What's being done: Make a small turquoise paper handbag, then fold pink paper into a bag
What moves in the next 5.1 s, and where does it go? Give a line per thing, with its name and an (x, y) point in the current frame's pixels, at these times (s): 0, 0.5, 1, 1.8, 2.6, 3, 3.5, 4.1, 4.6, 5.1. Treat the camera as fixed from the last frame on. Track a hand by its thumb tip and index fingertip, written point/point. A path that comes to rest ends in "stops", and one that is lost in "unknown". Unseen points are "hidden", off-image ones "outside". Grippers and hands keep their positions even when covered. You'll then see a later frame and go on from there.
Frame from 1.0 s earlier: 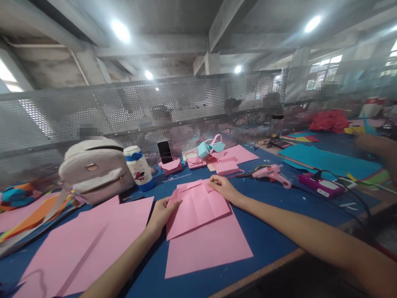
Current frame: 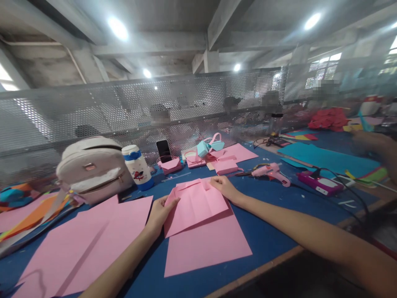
creased pink paper sheet: (195, 204) (195, 205) (194, 204) (193, 204) (198, 206) (198, 205) (199, 204) (203, 244) (209, 235) (208, 233)
left hand: (182, 197)/(181, 201) (182, 197)/(180, 200) (182, 196)/(180, 200) (182, 196)/(180, 200) (179, 193)/(181, 187) (176, 191)/(181, 191) (177, 193)/(178, 196) (191, 203)/(191, 205) (204, 201)/(206, 189) (193, 214)/(197, 192)
right hand: (208, 180)/(217, 187) (207, 180)/(217, 186) (207, 181)/(207, 181) (204, 191)/(201, 180) (207, 181)/(206, 185) (208, 178)/(217, 186) (208, 177)/(215, 187) (199, 194)/(198, 197) (208, 201)/(208, 203) (214, 203)/(212, 202)

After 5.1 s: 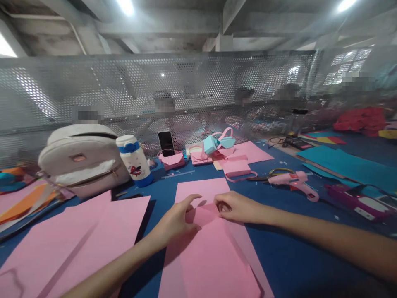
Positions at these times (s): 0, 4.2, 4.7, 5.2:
creased pink paper sheet: (214, 255) (213, 260) (217, 282) (218, 271)
right hand: (222, 214)/(221, 213) (231, 234)/(223, 231) outside/(245, 280) (254, 278)/(256, 281)

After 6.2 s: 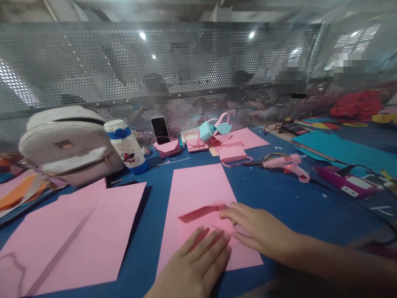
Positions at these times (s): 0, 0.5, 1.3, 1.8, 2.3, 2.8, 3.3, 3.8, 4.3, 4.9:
creased pink paper sheet: (207, 231) (206, 233) (209, 236) (205, 235) (195, 213) (196, 200) (198, 205) (200, 206) (204, 212) (205, 218)
left hand: (214, 267)/(232, 248) (207, 292)/(218, 256) (167, 289)/(201, 271) (204, 216)/(210, 205) (191, 181)/(189, 183) (177, 181)/(180, 175) (186, 191)/(183, 174) (186, 193)/(183, 177) (185, 189)/(183, 185) (181, 184)/(180, 190)
right hand: (235, 232)/(220, 222) (238, 226)/(231, 230) (256, 255)/(244, 244) (234, 234)/(228, 217) (224, 210)/(209, 193) (216, 191)/(209, 186) (216, 193)/(209, 181) (219, 187)/(212, 184) (222, 188)/(212, 183) (217, 196)/(210, 189)

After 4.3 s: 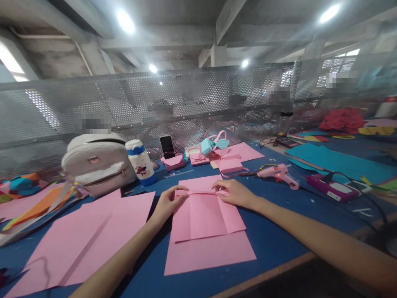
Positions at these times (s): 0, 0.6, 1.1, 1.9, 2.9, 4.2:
creased pink paper sheet: (206, 215) (206, 221) (206, 221) (208, 216) (206, 204) (215, 238)
left hand: (189, 194)/(188, 192) (186, 191)/(185, 197) (183, 190)/(183, 197) (189, 195)/(186, 189) (190, 197)/(189, 187) (200, 213)/(202, 192)
right hand: (221, 195)/(212, 190) (217, 202)/(211, 195) (217, 192)/(216, 194) (217, 183)/(217, 183) (220, 179)/(219, 177) (213, 199)/(214, 195)

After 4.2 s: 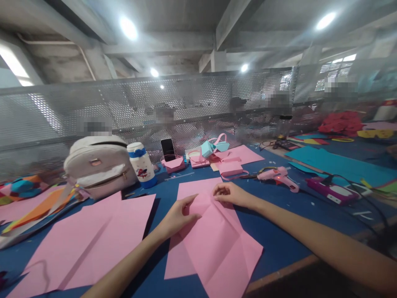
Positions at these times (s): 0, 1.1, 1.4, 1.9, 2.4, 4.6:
creased pink paper sheet: (216, 241) (210, 226) (210, 224) (214, 228) (215, 229) (206, 175)
left hand: (200, 216)/(202, 194) (195, 199)/(197, 195) (194, 201)/(197, 199) (188, 214)/(202, 210) (216, 195)/(214, 199) (201, 217)/(199, 197)
right hand: (213, 201)/(215, 198) (216, 189)/(222, 189) (217, 191)/(216, 188) (217, 192)/(217, 192) (214, 195)/(214, 192) (218, 182)/(226, 176)

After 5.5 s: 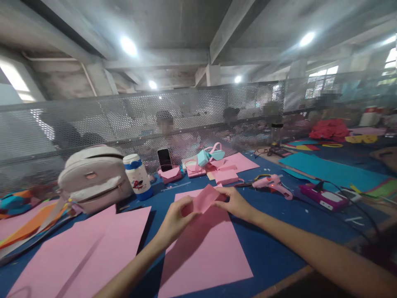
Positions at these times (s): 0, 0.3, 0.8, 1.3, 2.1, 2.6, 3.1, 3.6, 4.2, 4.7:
creased pink paper sheet: (204, 201) (204, 206) (204, 207) (204, 208) (204, 206) (203, 208) (201, 222) (204, 210) (205, 205) (206, 202)
left hand: (204, 210)/(201, 210) (203, 216)/(204, 202) (202, 218)/(205, 204) (203, 217)/(205, 210) (196, 206)/(194, 220) (198, 211)/(200, 216) (202, 212)/(203, 222) (197, 207)/(195, 225) (197, 206)/(195, 214) (198, 206)/(189, 219)
right hand: (209, 204)/(209, 199) (208, 205)/(209, 199) (209, 205)/(214, 203) (208, 204)/(219, 205) (213, 193)/(215, 193) (209, 198)/(214, 200) (204, 207)/(206, 213) (212, 190)/(217, 195) (215, 188)/(219, 192) (216, 186)/(220, 190)

